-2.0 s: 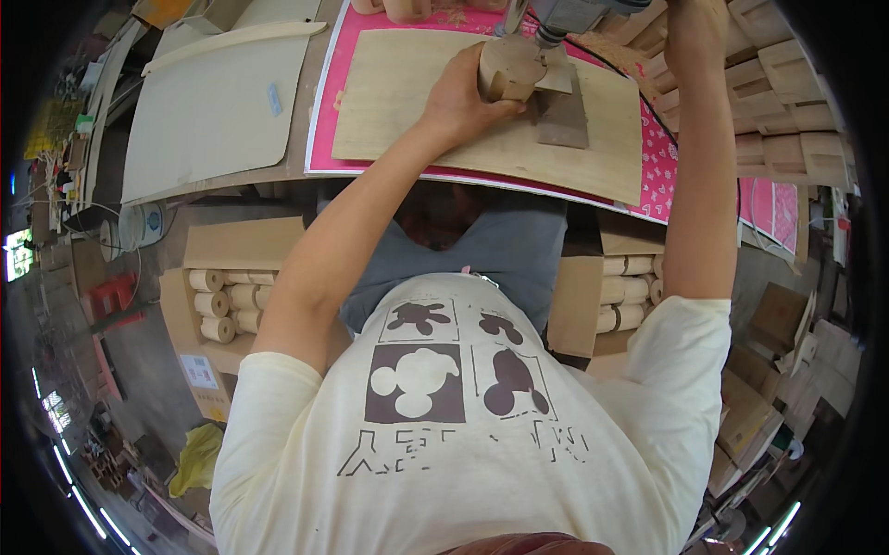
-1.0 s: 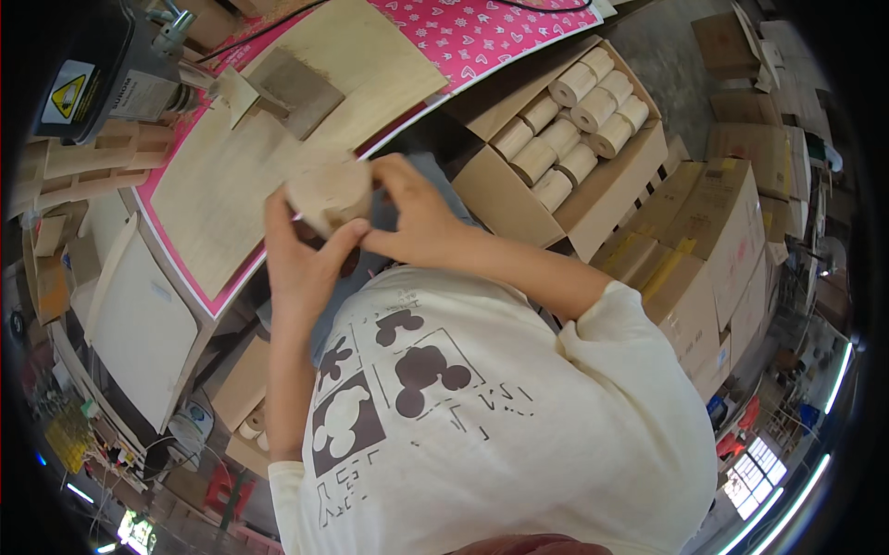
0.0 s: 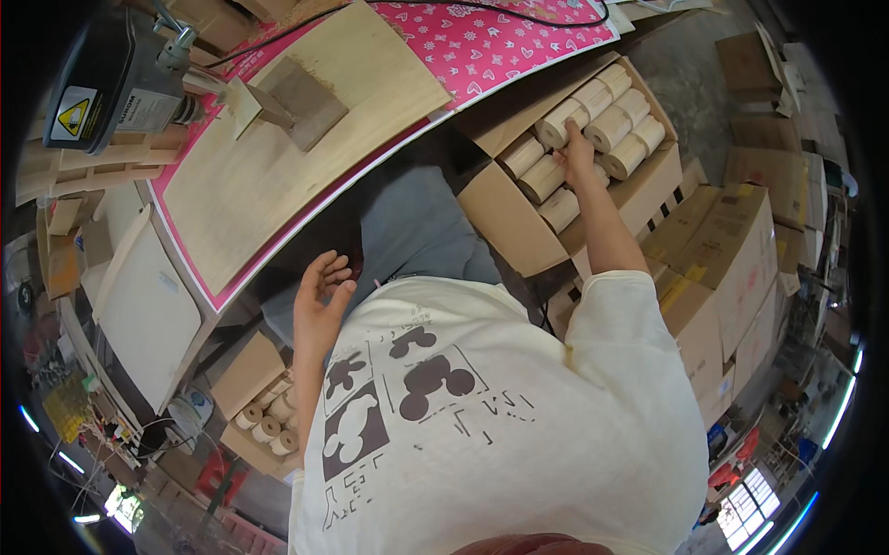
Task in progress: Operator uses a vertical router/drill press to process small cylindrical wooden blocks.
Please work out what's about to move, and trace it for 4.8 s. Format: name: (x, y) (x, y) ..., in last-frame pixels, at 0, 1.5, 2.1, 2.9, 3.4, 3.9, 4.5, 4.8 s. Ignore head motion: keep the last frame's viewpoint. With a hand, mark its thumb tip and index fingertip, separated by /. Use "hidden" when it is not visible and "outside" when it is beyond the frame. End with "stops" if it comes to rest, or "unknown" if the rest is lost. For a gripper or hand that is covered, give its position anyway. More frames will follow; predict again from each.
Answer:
slotted cylindrical wooden block: (561, 122) hidden hidden hidden (517, 158) stops
slotted cylindrical wooden block: (260, 430) (260, 430) (260, 427) (231, 408) (236, 297) (250, 229) (233, 196) (239, 172)
left hand: (350, 285)/(333, 254) (269, 430)/(266, 449) (265, 418)/(259, 418) (252, 407)/(232, 410) (274, 334)/(220, 315) (275, 258)/(220, 238) (250, 215)/(206, 198) (253, 198)/(214, 175)
right hand: (568, 119)/(559, 136) (354, 243)/(350, 240) (367, 233)/(364, 229) (310, 290)/(306, 279) (260, 313)/(245, 255) (287, 245)/(252, 203) (281, 215)/(266, 167) (317, 182)/(303, 153)

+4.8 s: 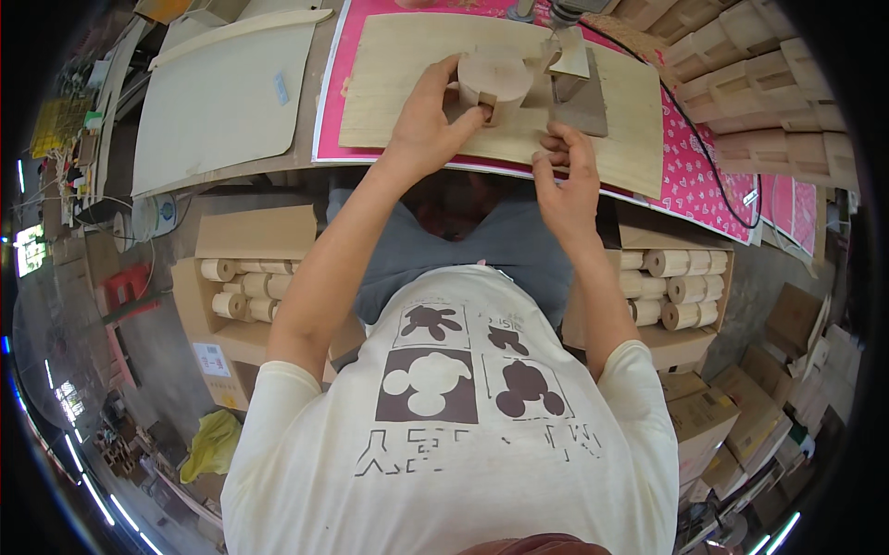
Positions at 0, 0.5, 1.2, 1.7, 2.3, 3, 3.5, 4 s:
slotted cylindrical wooden block: (495, 83) (518, 56) (526, 57) (531, 57) (525, 57) (530, 58) (481, 62) (497, 57)
left hand: (480, 113)/(463, 59) (505, 77)/(491, 27) (514, 81)/(504, 31) (516, 78)/(505, 27) (512, 79)/(499, 28) (514, 80)/(506, 32) (473, 115)/(443, 56) (507, 97)/(474, 35)

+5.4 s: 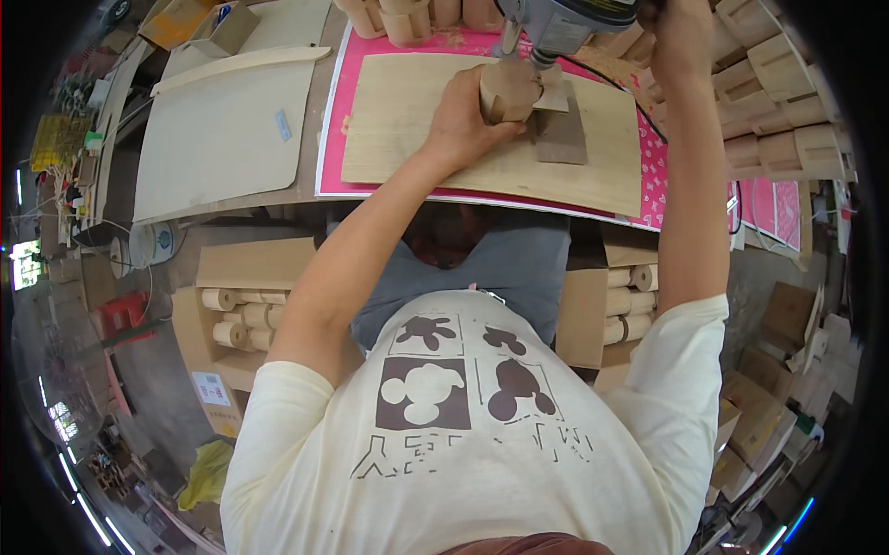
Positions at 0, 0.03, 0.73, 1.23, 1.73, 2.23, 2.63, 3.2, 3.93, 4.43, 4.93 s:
slotted cylindrical wooden block: (510, 92) (514, 93) (504, 90) (469, 100) (474, 102) (499, 94) (502, 94) (506, 93) (489, 91) (481, 92) (465, 174)
drill press feed lever with red knob: (650, 12) (658, 17) (643, 10) hidden hidden hidden hidden (643, 16) (640, 8) outside outside
left hand: (520, 129)/(495, 70) (525, 130)/(500, 70) (516, 127)/(487, 69) (476, 139)/(439, 88) (481, 141)/(458, 80) (504, 132)/(482, 76) (505, 129)/(484, 70) (507, 130)/(491, 70) (493, 125)/(482, 77) (483, 129)/(471, 79) (457, 209)/(439, 147)
right hand: outside outside outside (603, 86)/(601, 81) (582, 117)/(586, 105) (582, 117)/(585, 105) (603, 76)/(597, 73) outside (614, 0)/outside (624, 28)/(616, 22) (489, 225)/(508, 181)

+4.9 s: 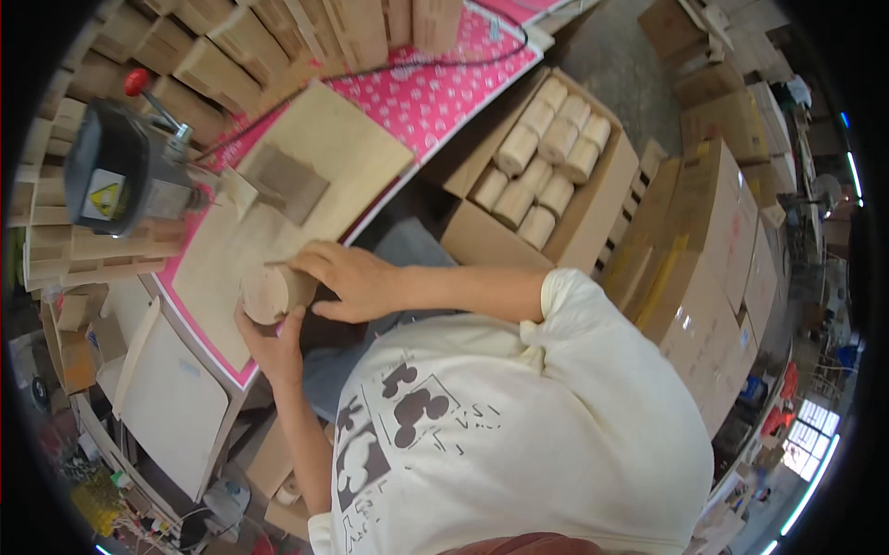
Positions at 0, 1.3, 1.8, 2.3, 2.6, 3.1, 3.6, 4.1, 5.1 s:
slotted cylindrical wooden block: (275, 291) (534, 170) hidden hidden hidden hidden hidden hidden (478, 224)
slotted cylindrical wooden block: (316, 505) (316, 505) (316, 505) (316, 505) (321, 504) (320, 494) (328, 498) (272, 469) (249, 295)
left hand: (303, 310)/(253, 288) (361, 332)/(345, 307) (311, 379)/(299, 372) (316, 490)/(326, 502) (312, 495)/(325, 512) (314, 487)/(328, 500) (318, 491)/(328, 491) (288, 473)/(274, 473) (280, 307)/(238, 295)
right hand: (318, 307)/(296, 266) (550, 181)/(555, 184) (450, 227)/(444, 220) (360, 296)/(355, 292) (366, 299)/(361, 293) (374, 299)/(370, 294) (374, 315)/(368, 310) (351, 330)/(345, 328) (283, 303)/(263, 273)

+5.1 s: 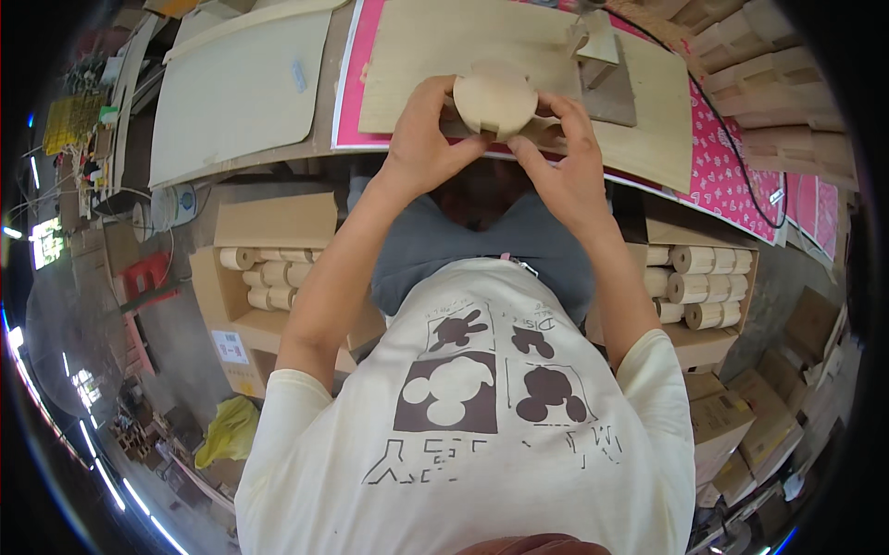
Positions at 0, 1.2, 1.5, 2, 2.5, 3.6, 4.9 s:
slotted cylindrical wooden block: (495, 100) (549, 42) (552, 41) (560, 41) (552, 41) (501, 56) (546, 41)
drill press feed lever with red knob: hidden hidden hidden outside (705, 18) hidden hidden
left hand: (485, 138)/(466, 83) (535, 77)/(524, 22) (534, 73)/(525, 19) (542, 72)/(536, 17) (535, 72)/(527, 18) (491, 117)/(456, 59) (553, 81)/(532, 13)
right hand: (511, 145)/(531, 104) (573, 133)/(571, 118) outside unknown

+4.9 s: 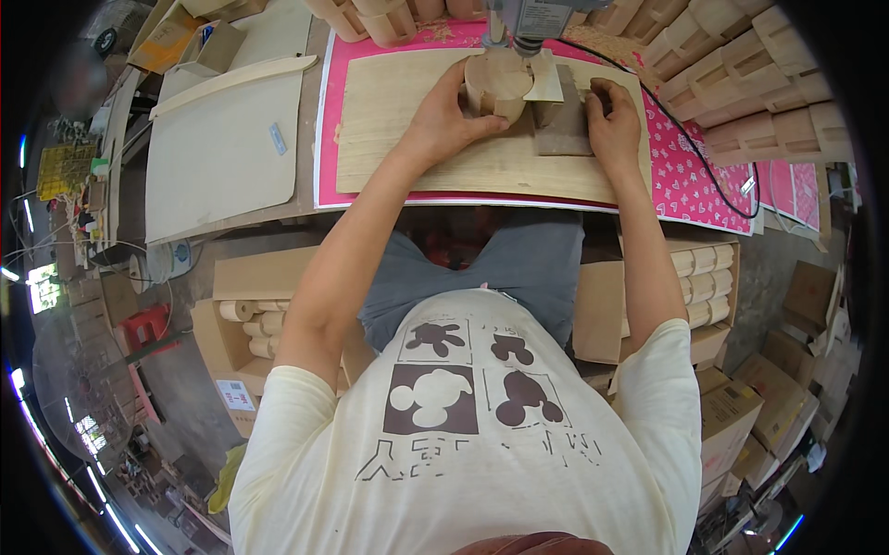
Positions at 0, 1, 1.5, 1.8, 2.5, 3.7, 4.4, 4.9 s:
slotted cylindrical wooden block: (497, 86) (498, 85) (492, 85) (495, 85) (460, 114) (497, 84) stops
drill press feed lever with red knob: hidden (638, 13) outside outside hidden hidden hidden (642, 13)
left hand: (507, 125)/(482, 60) (505, 124)/(484, 62) (503, 123)/(481, 60) (503, 125)/(480, 61) (458, 190)/(413, 132) (516, 124)/(488, 68) (511, 122)/(481, 64) (515, 121)/(483, 61)
right hand: (592, 95)/(593, 83) (661, 14)/outside outside outside (592, 95)/(597, 82) (596, 100)/(595, 85) outside (645, 4)/outside

